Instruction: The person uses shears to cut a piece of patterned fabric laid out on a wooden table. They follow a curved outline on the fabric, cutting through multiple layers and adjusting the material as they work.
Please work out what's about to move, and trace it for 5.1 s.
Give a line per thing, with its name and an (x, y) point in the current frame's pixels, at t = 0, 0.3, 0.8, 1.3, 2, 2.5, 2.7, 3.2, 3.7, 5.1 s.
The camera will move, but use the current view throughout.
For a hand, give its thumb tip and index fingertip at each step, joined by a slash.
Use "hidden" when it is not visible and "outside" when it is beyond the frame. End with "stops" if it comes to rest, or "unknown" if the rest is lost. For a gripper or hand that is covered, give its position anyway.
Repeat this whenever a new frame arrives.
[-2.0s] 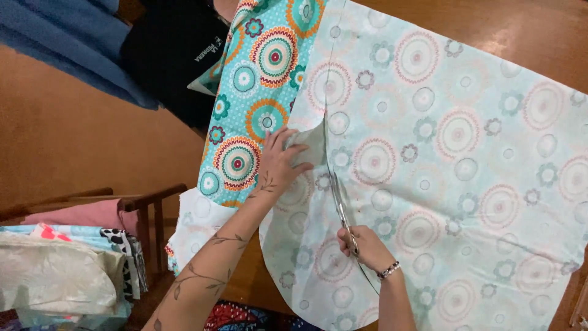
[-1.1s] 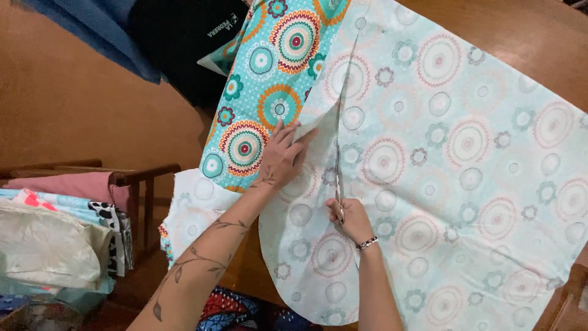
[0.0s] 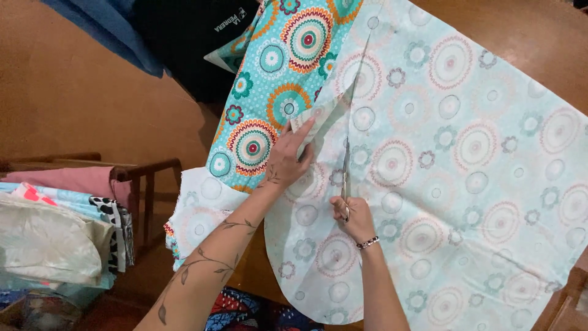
metal shears: (345, 184) (348, 173) (347, 172) (350, 157) (350, 148) (347, 145) (349, 140) (349, 133) (351, 122) (352, 107)
right hand: (330, 194)/(334, 217) (338, 182)/(338, 205) (332, 183)/(332, 200) (335, 168)/(336, 192) (342, 153)/(336, 180) (329, 154)/(336, 179) (336, 149)/(336, 174) (333, 141)/(339, 166) (339, 128)/(336, 157) (332, 114)/(336, 143)

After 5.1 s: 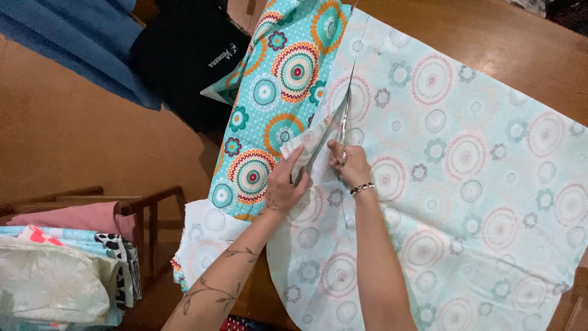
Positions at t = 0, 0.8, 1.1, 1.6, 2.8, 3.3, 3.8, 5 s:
metal shears: (344, 129) (345, 116) (346, 115) (348, 102) (349, 88) (353, 104) (423, 220) (296, 253)
large turquoise patterned fabric: (411, 170) (410, 171) (410, 169) (410, 171) (409, 170) (409, 170) (415, 172) (404, 181)
left hand: (303, 169)/(304, 147) (303, 169)/(303, 147) (303, 169)/(303, 148) (303, 169)/(303, 147) (303, 168)/(303, 147) (297, 164)/(301, 145) (301, 168)/(315, 153) (291, 179)/(301, 164)
right hand: (326, 137)/(332, 164) (330, 123)/(335, 150) (333, 123)/(332, 149) (336, 107)/(336, 137) (333, 92)/(337, 123) (338, 112)/(344, 142) (397, 205)/(437, 206) (277, 263)/(277, 271)

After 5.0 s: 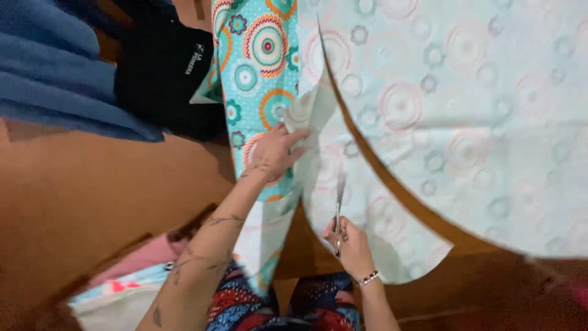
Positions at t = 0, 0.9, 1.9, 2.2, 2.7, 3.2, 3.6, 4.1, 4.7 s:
metal shears: (338, 213) (298, 217) (301, 216) (297, 213) (297, 214) (296, 211) (298, 209) (296, 207) (296, 199)
large turquoise patterned fabric: (413, 101) (403, 112) (390, 106) stops
left hand: (305, 149)/(309, 131) (297, 134)/(318, 120) (314, 134)/(339, 142) (313, 135)/(338, 142) (315, 135)/(339, 141) (314, 135)/(338, 142) stops
right hand: (325, 228)/(328, 236) (290, 230)/(289, 234) (287, 229)/(295, 244) (282, 229)/(288, 241) (280, 223)/(287, 235) (281, 219)/(288, 235) (281, 218)/(289, 237) (281, 213)/(284, 235) (281, 206)/(283, 226)

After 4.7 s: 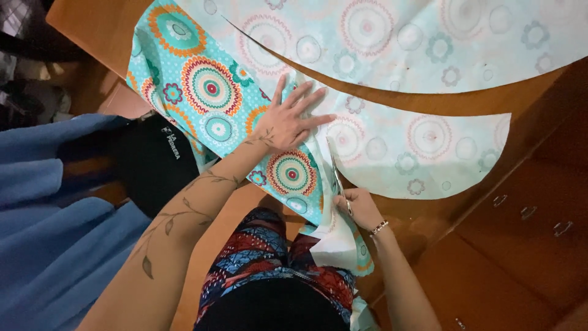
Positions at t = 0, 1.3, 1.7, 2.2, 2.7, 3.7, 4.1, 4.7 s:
metal shears: (338, 181) (330, 173) (327, 165) (325, 164) (325, 156) (324, 154) (326, 154) (327, 149)
large turquoise patterned fabric: (358, 44) (355, 37) (354, 36) (355, 39) (356, 36) (356, 34) (368, 24) (367, 15)
left hand: (310, 126)/(337, 118) (309, 126)/(334, 110) (308, 125)/(324, 97) (308, 125)/(324, 96) (308, 125)/(325, 96) (345, 92)/(341, 82) (342, 107)/(357, 99) (343, 106)/(360, 105)
right hand: (331, 197)/(346, 210) (319, 186)/(330, 206) (314, 177)/(323, 198) (311, 177)/(319, 200) (307, 169)/(314, 188) (306, 160)/(315, 185) (308, 169)/(309, 188) (313, 164)/(310, 176)

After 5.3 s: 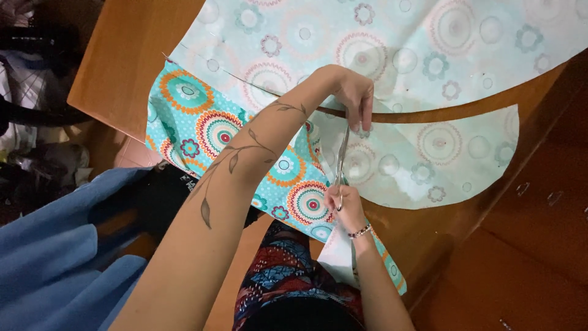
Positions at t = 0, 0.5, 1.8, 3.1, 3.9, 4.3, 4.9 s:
metal shears: (340, 168) (340, 164) (343, 154) (400, 206) (408, 159) (392, 169) (345, 180)
large turquoise patterned fabric: (358, 53) (366, 51) (383, 47) (420, 20) (420, 20) (390, 40) (364, 92)
rounded patterned fabric piece: (431, 159) (433, 159) (437, 162) (429, 147) outside stops
left hand: (350, 135)/(367, 130) (351, 135)/(367, 131) (352, 133)/(368, 131) (346, 93)/(364, 86) (273, 59)/(253, 36) (336, 192)/(316, 166) (318, 191)/(315, 165)
right hand: (327, 184)/(326, 206) (323, 176)/(326, 200) (325, 162)/(330, 192) (381, 199)/(377, 220) (393, 152)/(397, 163) (370, 171)/(383, 174) (349, 201)/(360, 192)

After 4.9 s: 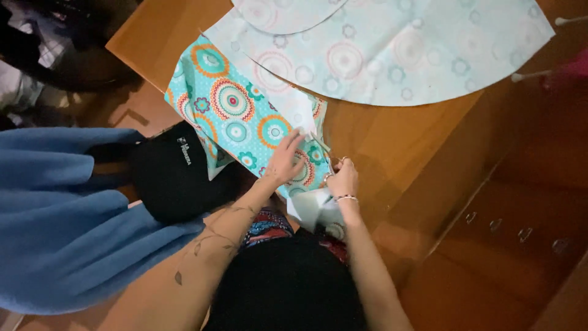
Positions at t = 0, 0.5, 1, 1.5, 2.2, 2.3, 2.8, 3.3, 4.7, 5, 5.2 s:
metal shears: (326, 156) (385, 130) (385, 123) (363, 144) (341, 130) (342, 129) (341, 103) (376, 53) outside outside outside
large turquoise patterned fabric: (349, 60) (351, 70) (385, 80) (382, 72) (366, 81) (368, 75) (377, 61) (382, 47) hidden hidden (382, 31)
small patterned fabric scrap: hidden hidden hidden (350, 175) (348, 176) (346, 175) (349, 166) (380, 118) outside outside outside
left hand: (305, 158)/(305, 135) (303, 163)/(305, 133) (337, 132)/(346, 136) (322, 137)/(325, 138) (331, 150)/(336, 150) (332, 150)/(338, 152) (304, 163)/(308, 159) (316, 137)/(296, 139) unknown
right hand: (327, 174)/(337, 167) (374, 155)/(381, 154) (367, 142)/(373, 143) (372, 165)/(378, 163) (363, 131)/(369, 117) (364, 130)/(370, 115) (367, 138)/(352, 127) (363, 93)/(364, 90) outside outside outside

